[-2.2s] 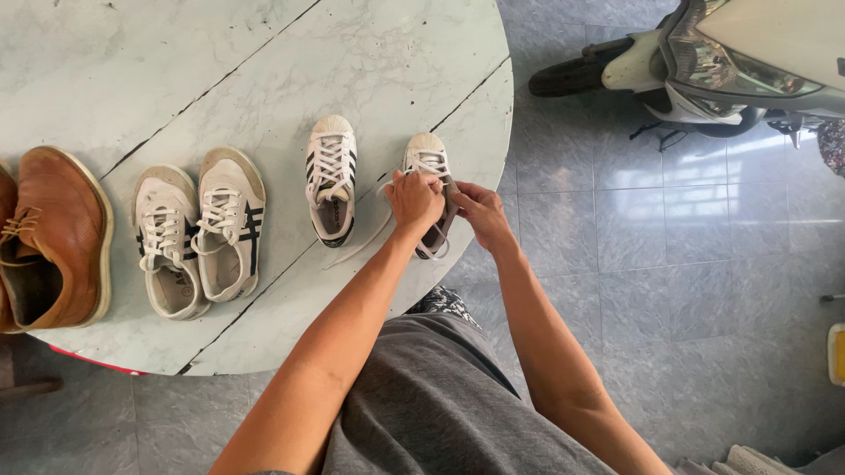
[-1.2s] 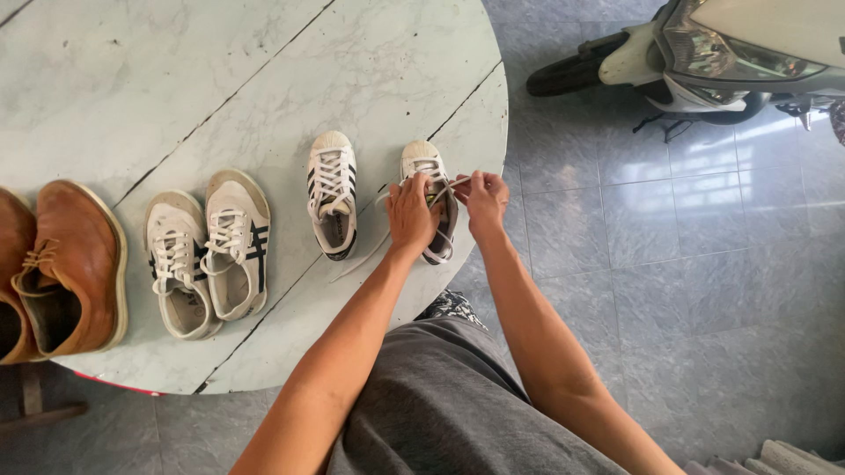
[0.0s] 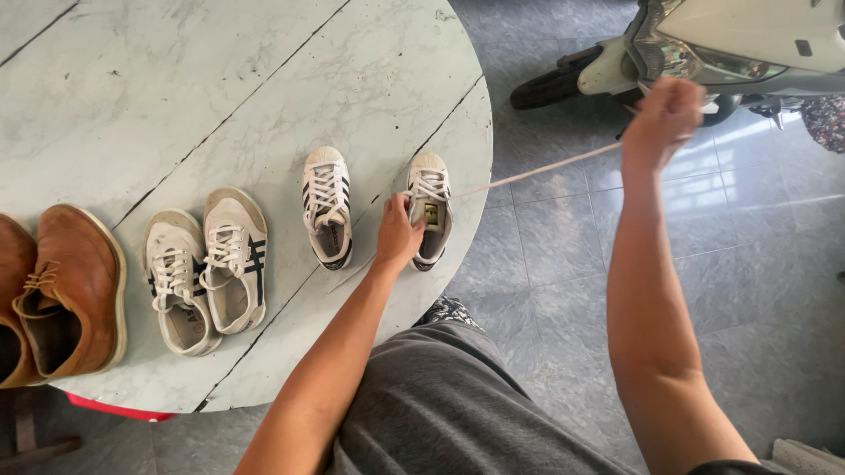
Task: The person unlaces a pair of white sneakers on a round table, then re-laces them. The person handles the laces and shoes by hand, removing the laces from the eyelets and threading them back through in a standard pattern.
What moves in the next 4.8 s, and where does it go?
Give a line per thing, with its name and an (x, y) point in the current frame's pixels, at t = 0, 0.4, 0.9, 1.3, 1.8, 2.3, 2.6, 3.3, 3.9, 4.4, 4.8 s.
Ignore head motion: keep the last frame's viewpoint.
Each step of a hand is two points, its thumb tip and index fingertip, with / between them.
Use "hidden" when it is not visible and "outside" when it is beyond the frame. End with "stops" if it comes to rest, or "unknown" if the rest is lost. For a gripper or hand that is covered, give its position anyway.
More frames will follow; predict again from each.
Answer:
white shoelace: (495, 183) (430, 191) (425, 191) (422, 198) (420, 198) (435, 206) (408, 202) (409, 202) (421, 194) (438, 204) (446, 198)
left hand: (422, 219)/(406, 202) (417, 208)/(413, 207) (413, 210)/(414, 212) (417, 214)/(415, 212) (409, 204)/(414, 210) (398, 197)/(397, 200) (320, 191)/(325, 192) (369, 278)/(364, 277) (407, 199)/(393, 201) (439, 214)/(434, 221) (446, 204)/(439, 208)
right hand: (670, 76)/(658, 88) (431, 208)/(430, 210) (425, 206)/(425, 212) (426, 208)/(428, 213) (425, 208)/(424, 211) (441, 233)/(462, 233) (452, 235)/(462, 226) (448, 239)/(456, 222) (443, 194)/(448, 192) (452, 193)/(442, 202) (481, 195)/(475, 211)

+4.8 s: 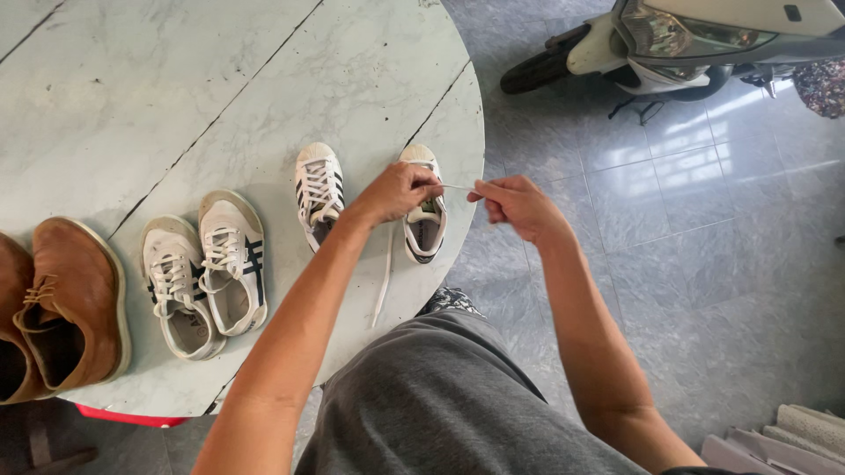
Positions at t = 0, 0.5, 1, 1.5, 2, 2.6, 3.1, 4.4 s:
small white sneaker with black stripes: (422, 206) (422, 206) (422, 206) (424, 194) (423, 192) stops
white shoelace: (444, 186) (436, 182) (430, 178) (423, 175) (421, 173) (421, 171) (416, 172) (448, 172)
left hand: (443, 193)/(437, 197) (408, 186)/(404, 189) (429, 189)/(429, 188) (432, 189)/(428, 191) (435, 191)/(431, 196) (434, 192)/(431, 198) (438, 191)/(435, 199) (435, 194)/(406, 175)
right hand: (478, 183)/(473, 198) (485, 185)/(489, 192) (440, 181)/(447, 183) (447, 197)/(447, 196) (450, 195)/(446, 194) (448, 194)/(445, 192) (450, 186)/(443, 196) (569, 68)/(562, 78)

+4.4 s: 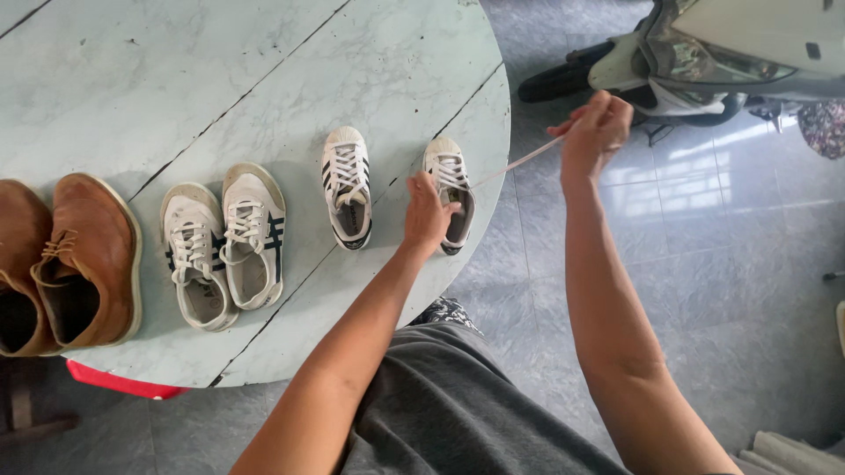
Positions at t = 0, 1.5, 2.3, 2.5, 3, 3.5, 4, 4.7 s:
white shoelace: (473, 183) (444, 190) (437, 191) (438, 192) (444, 195) (423, 204) (426, 195) (420, 196)
left hand: (455, 204)/(430, 183) (438, 211)/(434, 211) (435, 209)/(433, 212) (429, 203)/(428, 218) (417, 200)/(416, 203) (345, 200)/(345, 200) (405, 243)/(403, 239) (419, 191)/(410, 192)
right hand: (600, 95)/(591, 104) (447, 210)/(446, 209) (448, 207)/(449, 206) (446, 205)/(445, 206) (456, 213)/(482, 201) (470, 210)/(470, 212) (464, 208)/(463, 212) (463, 211)/(461, 213)

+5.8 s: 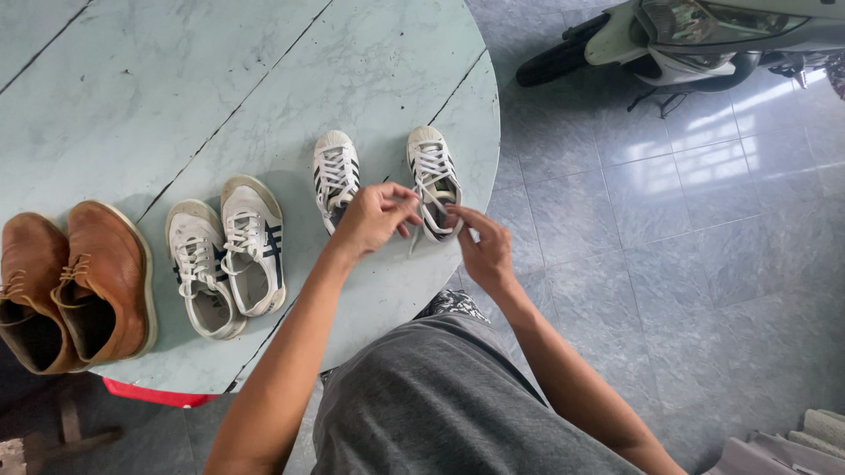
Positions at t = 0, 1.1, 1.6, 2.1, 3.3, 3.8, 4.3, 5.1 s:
small white sneaker with black stripes: (434, 183) (434, 183) (434, 183) (434, 183) (435, 171) (436, 166) (433, 169) (418, 161)
white shoelace: (430, 198) (468, 174) (502, 164) (515, 140) (430, 159) (429, 154) (427, 157) (415, 154)
left hand: (418, 203)/(419, 202) (457, 186)/(451, 179) (495, 172)/(490, 179) (509, 149)/(505, 150) (444, 179)/(442, 184) (447, 178)/(443, 182) (444, 176)/(440, 180) (439, 172)/(435, 180)
right hand: (453, 218)/(448, 207) (537, 153)/(519, 160) (529, 148)/(508, 155) (526, 135)/(519, 134) (466, 179)/(463, 175) (463, 177)/(461, 174) (457, 177)/(457, 174) (451, 165)/(450, 174)

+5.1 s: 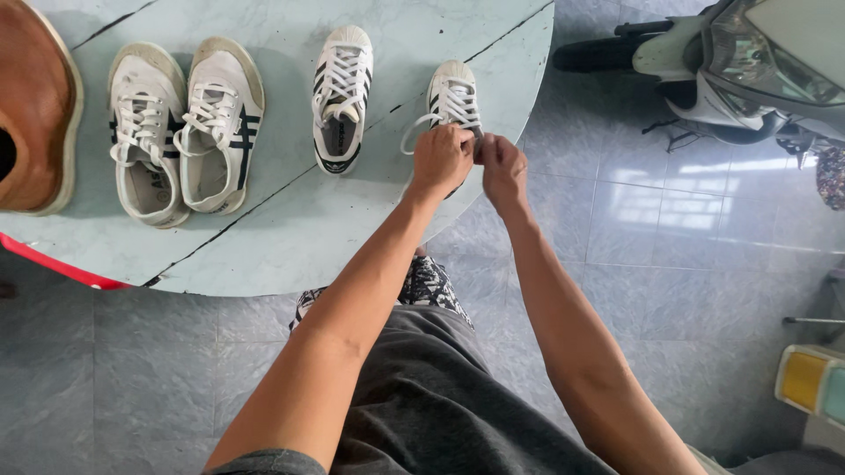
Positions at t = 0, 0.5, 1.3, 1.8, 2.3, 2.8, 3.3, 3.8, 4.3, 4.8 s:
small white sneaker with black stripes: (454, 119) (465, 127) (443, 164) (450, 159) (457, 163) (462, 148) (469, 134) (474, 145) (481, 140) (481, 136)
white shoelace: (450, 111) (478, 136) (485, 161) (457, 177) (467, 171) (458, 143) (463, 129) (463, 150) (466, 144) (473, 126)
left hand: (471, 138)/(465, 147) (472, 153)/(466, 140) (438, 192)/(416, 171) (450, 176)/(452, 195) (461, 202)/(456, 201) (469, 190)/(467, 183) (470, 189)/(470, 171) (461, 177)/(447, 170) (466, 190)/(456, 193) (479, 185)/(470, 179)
right hand: (486, 135)/(480, 145) (572, 125)/(556, 132) (650, 111)/(638, 118) (467, 201)/(460, 203) (491, 178)/(494, 174) (472, 161)/(471, 151) (484, 155)/(490, 139) (472, 196)/(486, 189) (480, 183)/(484, 183) (487, 182)/(505, 169)

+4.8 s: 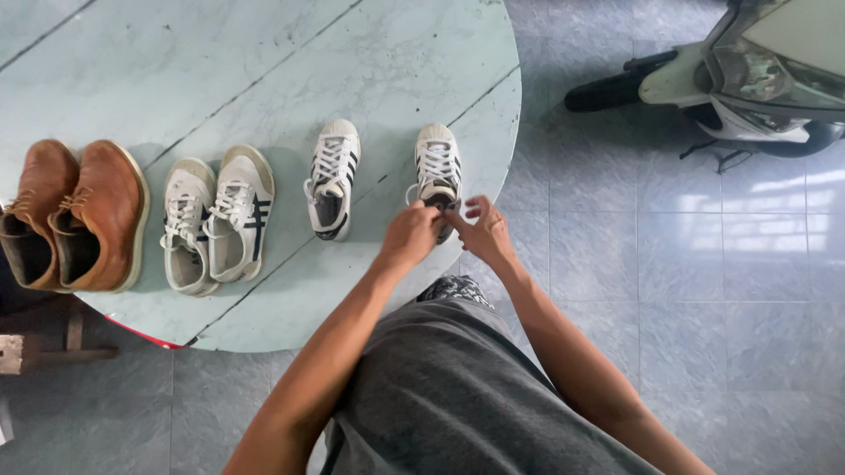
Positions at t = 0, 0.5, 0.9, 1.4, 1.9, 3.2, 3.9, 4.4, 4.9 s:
small white sneaker with black stripes: (438, 178) (417, 173) (406, 150) (395, 157) (376, 161) (371, 160) (367, 158) (361, 162) (352, 152)
small white sneaker with black stripes: (333, 179) (354, 162) (356, 150) (344, 158) (325, 165) (328, 160) (292, 171) (270, 185) (270, 185)
white shoelace: (434, 170) (393, 137) stops
white sneaker with beige toe: (190, 227) (190, 227) (190, 227) (181, 201) (186, 167) (189, 183) (144, 184) (91, 193) (91, 193)
white sneaker with beige toe: (240, 214) (240, 214) (240, 214) (237, 201) (241, 161) (250, 172) (205, 181) (163, 186) (163, 186)
brown leather shoe: (103, 218) (103, 218) (103, 218) (103, 218) (103, 218) (75, 188) (34, 191) stops
brown leather shoe: (40, 214) (40, 214) (40, 214) (40, 214) (40, 214) (9, 181) outside stops
left hand: (441, 220)/(434, 216) (351, 206)/(336, 189) (317, 234)/(312, 227) (266, 257)/(200, 238) (270, 217)/(215, 212) (115, 238)/(32, 216) (248, 234)/(205, 204) (256, 245)/(216, 226) (405, 432)/(411, 398)
right hand: (446, 217)/(469, 204) (429, 209)/(441, 171) (428, 212)/(442, 198) (361, 221)/(382, 181) (326, 232)/(377, 192) (360, 270)/(387, 229) (336, 223)/(343, 197) (347, 229)/(353, 185) (348, 234)/(345, 189)

